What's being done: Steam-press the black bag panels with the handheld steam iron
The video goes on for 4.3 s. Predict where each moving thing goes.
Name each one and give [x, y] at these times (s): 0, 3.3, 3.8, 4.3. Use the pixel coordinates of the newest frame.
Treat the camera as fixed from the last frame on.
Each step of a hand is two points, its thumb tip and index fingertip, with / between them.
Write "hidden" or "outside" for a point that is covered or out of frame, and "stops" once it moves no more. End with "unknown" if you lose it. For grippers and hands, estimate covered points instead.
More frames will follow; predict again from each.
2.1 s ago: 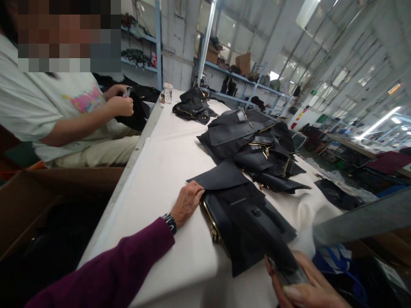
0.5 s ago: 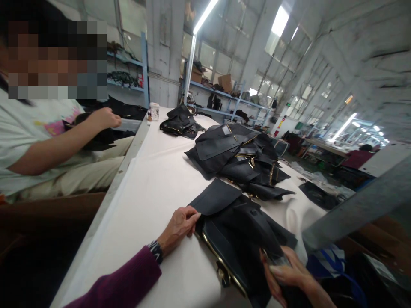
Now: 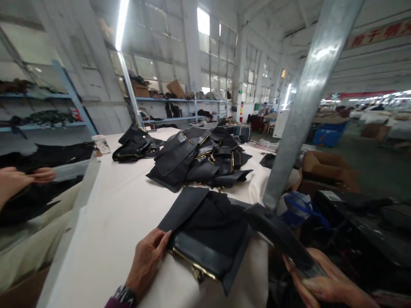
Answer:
black handheld steam iron: [279, 237] [237, 295] [219, 274] [202, 254]
black bag panel with flap and gold zipper: [207, 233] [182, 240] [192, 238] [189, 226]
left hand: [171, 234]/[169, 245] [175, 295]/[197, 264] [151, 255]/[146, 248] [138, 248]/[144, 247]
right hand: [304, 277]/[286, 271] outside unknown

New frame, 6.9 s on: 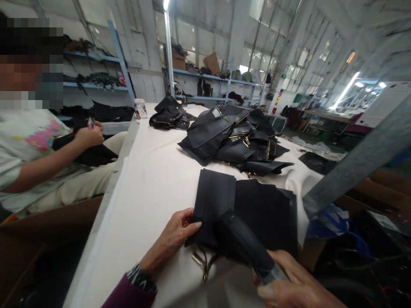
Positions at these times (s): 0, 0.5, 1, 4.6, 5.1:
black handheld steam iron: hidden [338, 242] [391, 301] hidden hidden
black bag panel with flap and gold zipper: [244, 210] [247, 222] [214, 224] [162, 179] [162, 179]
black bag panel with flap and gold clasp: hidden hidden hidden [192, 223] [201, 226]
left hand: [205, 225]/[209, 219] [205, 220]/[208, 221] [160, 210]/[154, 213] [211, 209]/[208, 203] [201, 191]/[206, 188]

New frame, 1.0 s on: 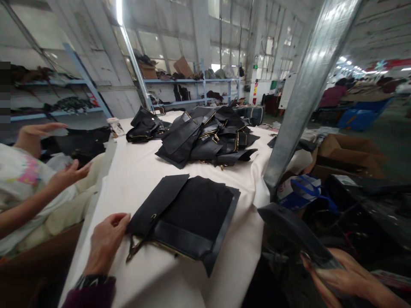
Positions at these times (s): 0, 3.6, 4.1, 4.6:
black handheld steam iron: [297, 234] hidden hidden [205, 213]
black bag panel with flap and gold zipper: [186, 216] [120, 188] stops
black bag panel with flap and gold clasp: hidden [163, 219] [168, 219] [169, 227]
left hand: [131, 215]/[128, 219] [180, 204]/[179, 199] [165, 190]/[173, 188] [167, 200]/[172, 188]

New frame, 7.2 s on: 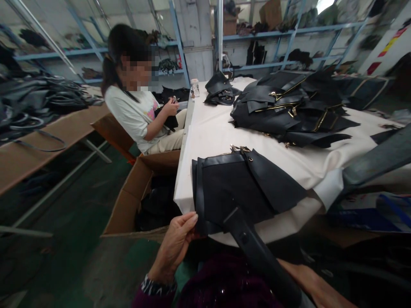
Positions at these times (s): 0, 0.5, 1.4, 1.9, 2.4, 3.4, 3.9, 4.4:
black handheld steam iron: hidden [243, 251] [340, 238] [310, 223] [317, 216] [293, 166] [272, 156] [288, 158]
black bag panel with flap and gold clasp: [241, 188] [236, 188] [247, 184] [245, 186] [243, 186] [240, 182] [239, 180] [234, 179]
left hand: [200, 215]/[207, 214] [204, 223]/[203, 221] [278, 196]/[274, 207] [275, 196]/[269, 206] [273, 200]/[266, 212] [256, 152]/[258, 155] [253, 153]/[257, 152] [244, 143]/[251, 145]

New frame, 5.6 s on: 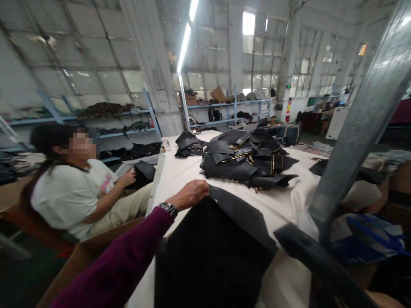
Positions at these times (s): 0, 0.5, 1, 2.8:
black bag panel with flap and gold clasp: [215, 248] [206, 267] [213, 246] hidden
left hand: [208, 194]/[207, 198] [169, 221]/[161, 229] [162, 239]/[157, 245] unknown

